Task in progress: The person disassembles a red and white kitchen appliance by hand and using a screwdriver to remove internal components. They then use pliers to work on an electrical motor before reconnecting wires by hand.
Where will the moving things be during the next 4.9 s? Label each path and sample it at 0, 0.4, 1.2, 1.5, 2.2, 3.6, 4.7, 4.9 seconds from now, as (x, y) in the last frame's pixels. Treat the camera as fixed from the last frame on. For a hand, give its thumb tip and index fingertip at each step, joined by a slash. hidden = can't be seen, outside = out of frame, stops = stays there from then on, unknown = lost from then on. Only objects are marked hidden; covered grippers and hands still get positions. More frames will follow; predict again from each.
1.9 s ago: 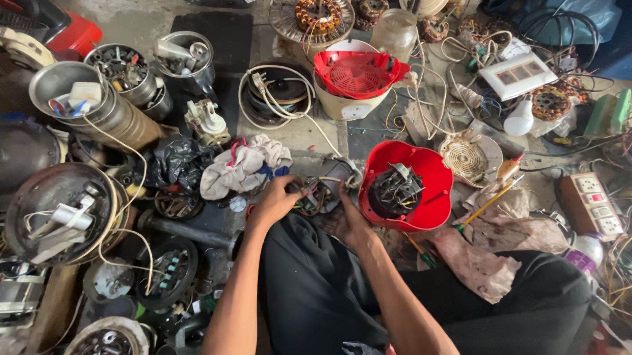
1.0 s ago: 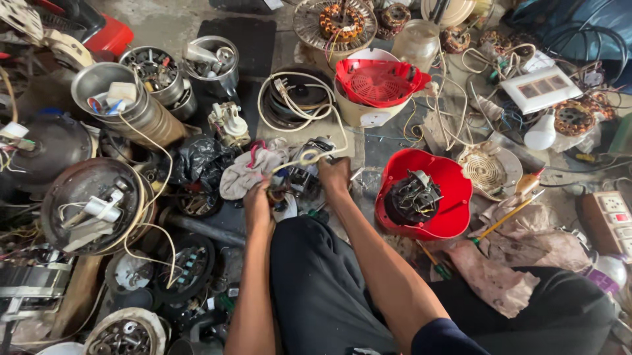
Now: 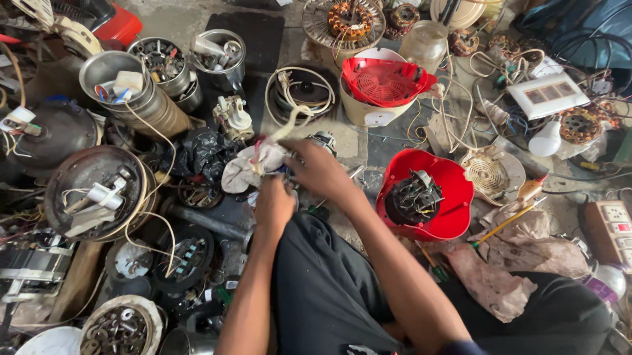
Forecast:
red-handled pliers: hidden hidden (392, 300) (337, 228) (318, 207) (386, 261) (404, 269) (404, 269)
left hand: (291, 185)/(285, 180) (290, 191)/(282, 189) (278, 195)/(277, 180) (284, 194)/(275, 163) (286, 192)/(275, 177) (261, 172)/(256, 170) (263, 146)/(267, 155) (261, 150)/(263, 153)
right hand: (286, 161)/(281, 140) (390, 333)/(390, 320) (393, 323)/(387, 306) (336, 231)/(334, 232) (314, 207)/(317, 215) (384, 275)/(390, 275) (303, 200)/(297, 181) (292, 194)/(290, 186)

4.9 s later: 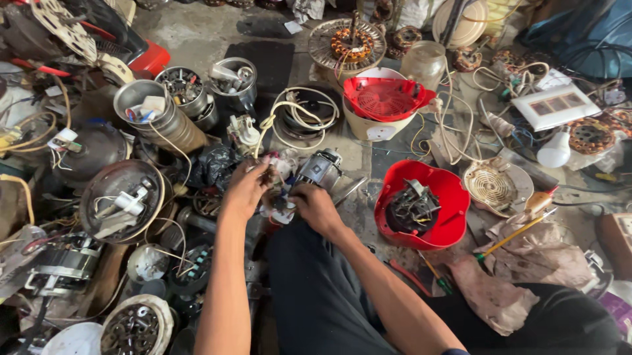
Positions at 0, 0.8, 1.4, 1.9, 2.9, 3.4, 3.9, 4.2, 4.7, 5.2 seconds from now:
white teardrop plate with wired rotary switch: (279, 207) (277, 205) (278, 207) (283, 206) (275, 212) (288, 208) (293, 193) (298, 192) (288, 215) (297, 251)
left hand: (264, 159)/(266, 162) (285, 173)/(286, 180) (283, 173)/(282, 174) (288, 177)/(283, 186) (278, 181)/(284, 189) (297, 184)/(306, 182) (297, 193)/(296, 180) (305, 202)/(304, 189) (294, 195)/(292, 193) (304, 213)/(301, 217)
right hand: (292, 199)/(290, 192) (302, 184)/(302, 186) (298, 195)/(297, 195) (294, 194)/(296, 188) (284, 206)/(285, 196) (307, 192)/(304, 190) (316, 182)/(313, 181) (328, 180)/(325, 181) (314, 194)/(314, 192) (316, 198)/(316, 195)

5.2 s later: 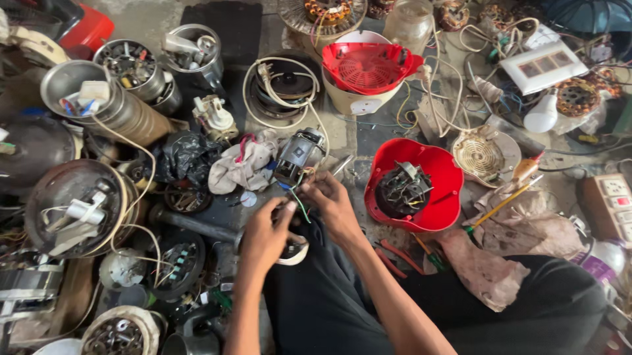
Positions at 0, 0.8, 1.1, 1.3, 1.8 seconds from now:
white teardrop plate with wired rotary switch: (291, 248) (309, 255) stops
left hand: (296, 205)/(292, 209) (289, 204)/(291, 197) (287, 201)/(288, 195) (283, 196)/(286, 196) (290, 204)/(292, 202)
right hand: (307, 187)/(306, 183) (310, 201)/(306, 194) (301, 207)/(302, 201) (302, 208)/(302, 207) (301, 204)/(295, 202)

